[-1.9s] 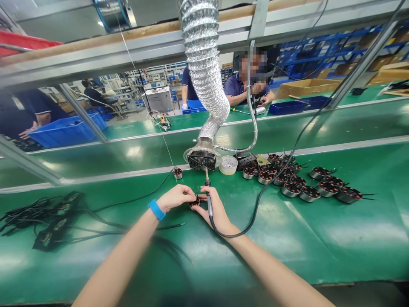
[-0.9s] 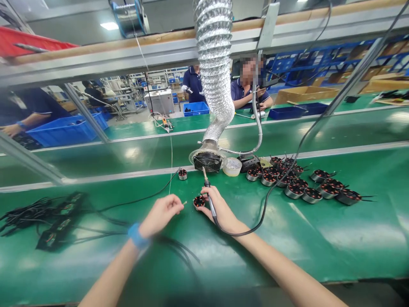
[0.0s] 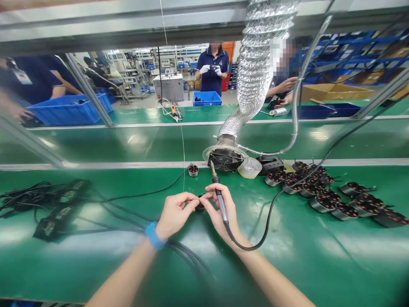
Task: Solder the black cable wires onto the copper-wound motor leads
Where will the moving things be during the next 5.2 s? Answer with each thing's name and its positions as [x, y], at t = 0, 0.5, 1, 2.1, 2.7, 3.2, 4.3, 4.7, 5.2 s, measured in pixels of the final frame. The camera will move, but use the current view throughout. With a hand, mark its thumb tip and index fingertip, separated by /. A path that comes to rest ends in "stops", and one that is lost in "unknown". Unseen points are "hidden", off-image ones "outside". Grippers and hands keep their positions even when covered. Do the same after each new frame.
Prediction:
soldering iron: [220, 200] [211, 207] [217, 207] [241, 210] [243, 203] [238, 205] [219, 201] [215, 202] [212, 202]
black cable: [128, 218] [128, 218] [127, 214] [133, 216] [134, 215] [135, 215] [136, 214] [135, 213] [131, 216]
right hand: [203, 198]/[209, 189] [197, 207]/[201, 196] [204, 203]/[204, 195] [224, 200]/[213, 202] [229, 193]/[218, 196] [224, 196]/[213, 200] [213, 196]/[208, 186] [203, 207]/[205, 187] [199, 202]/[201, 186]

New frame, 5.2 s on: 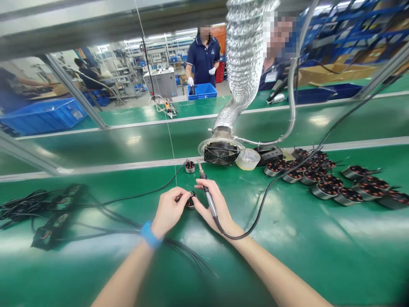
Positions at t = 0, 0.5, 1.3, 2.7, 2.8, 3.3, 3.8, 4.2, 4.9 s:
soldering iron: [209, 198] [203, 200] [235, 207] [235, 205] [231, 205] [202, 200] stops
right hand: [196, 199]/[196, 182] [197, 197]/[189, 188] [214, 196]/[209, 198] [217, 195]/[210, 195] [213, 195]/[207, 194] [196, 198]/[188, 186] [197, 198]/[191, 188] stops

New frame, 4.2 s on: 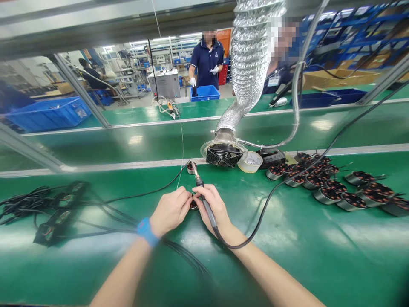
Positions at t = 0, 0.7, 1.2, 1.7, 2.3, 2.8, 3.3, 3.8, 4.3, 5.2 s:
soldering iron: [206, 203] [207, 201] [208, 202] [239, 202] [236, 201] [239, 201] [214, 204] [207, 199] [209, 197] [211, 200]
copper-wound motor: [194, 204] [192, 202] [194, 201] [193, 203] [193, 203] [193, 203] [193, 203] [199, 199] [202, 196] [204, 197]
left hand: [190, 199]/[191, 202] [189, 194]/[192, 199] [188, 194]/[191, 201] [189, 195]/[191, 202] [189, 195]/[190, 201] [189, 195]/[191, 202] [189, 195]/[191, 202] [187, 192]/[189, 199] [199, 188]/[195, 195] [205, 194]/[192, 195]
right hand: [200, 198]/[193, 189] [200, 197]/[195, 188] [192, 208]/[195, 189] [224, 190]/[215, 195] [220, 191]/[213, 198] [225, 190]/[216, 197] [203, 201]/[201, 189] [201, 205]/[196, 187] [206, 201]/[197, 188] [207, 201]/[200, 186]

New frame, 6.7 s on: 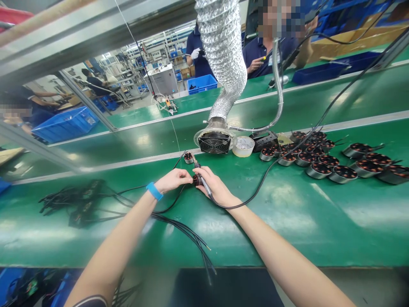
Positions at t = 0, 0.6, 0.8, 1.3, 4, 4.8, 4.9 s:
soldering iron: [204, 182] [203, 182] [203, 182] [203, 181] [274, 153] [214, 191] [219, 190]
copper-wound motor: [197, 180] [198, 181] [197, 180] [198, 181] [192, 166] stops
copper-wound motor: hidden hidden hidden hidden [271, 147] [202, 195] [202, 194]
black cable: [131, 203] [136, 205] [135, 206] [132, 204] [147, 195] stops
left hand: [195, 182]/[191, 183] [195, 182]/[191, 184] [193, 182]/[189, 186] [192, 183]/[189, 186] [198, 205]/[202, 204] [198, 186]/[199, 189] [195, 187]/[195, 190]
right hand: [201, 185]/[193, 171] [201, 185]/[192, 172] [201, 185]/[191, 172] [200, 184]/[192, 172] [277, 160]/[267, 149] [204, 199]/[201, 189] [204, 200]/[207, 185]

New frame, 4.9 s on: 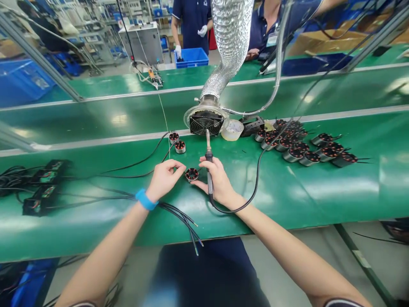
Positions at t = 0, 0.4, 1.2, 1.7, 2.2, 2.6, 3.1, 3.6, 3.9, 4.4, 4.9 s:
black cable: hidden hidden hidden hidden hidden hidden hidden hidden hidden [124, 194] [115, 193]
left hand: [185, 167]/[184, 171] [184, 173]/[183, 178] [194, 164]/[193, 169] [203, 168]/[196, 174] [201, 169]/[198, 175] [197, 168]/[195, 174] [198, 167]/[196, 174] [200, 169]/[196, 174] [181, 160]/[183, 170] [195, 220]/[186, 221] [188, 169]/[191, 167]
right hand: [194, 180]/[198, 165] [192, 179]/[198, 165] [192, 179]/[200, 162] [193, 179]/[200, 163] [192, 178]/[200, 163] [200, 171]/[203, 163] [202, 171]/[201, 166] [203, 172]/[203, 165] [195, 178]/[202, 163] [194, 175]/[200, 161] [195, 173]/[198, 159]

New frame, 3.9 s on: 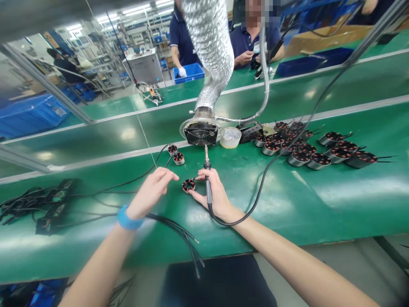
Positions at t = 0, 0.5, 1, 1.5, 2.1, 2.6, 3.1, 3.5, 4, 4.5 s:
soldering iron: [208, 182] [207, 178] [205, 178] [205, 173] [206, 179] [205, 180] [199, 184] [195, 185] [201, 178] [217, 172]
copper-wound motor: [189, 185] [192, 180] [191, 179] [191, 172] stops
black cable: hidden [123, 210] [112, 210] [117, 207] [119, 196] [132, 200] [119, 197] [120, 199] [118, 197] [124, 199]
left hand: [176, 173]/[180, 182] [193, 236]/[185, 237] [184, 182]/[187, 179] [187, 175]/[187, 177] [187, 180]/[188, 185] [189, 179]/[188, 184] [186, 175]/[185, 180] [191, 185]/[195, 183] [188, 179]/[190, 185] [185, 173]/[184, 177]
right hand: [193, 190]/[198, 174] [192, 186]/[196, 172] [193, 185]/[194, 170] [194, 177]/[194, 164] [194, 178]/[195, 170] [195, 181]/[196, 177] [192, 183]/[188, 181] [185, 185]/[182, 183] [191, 177]/[190, 176] [206, 166]/[201, 156]

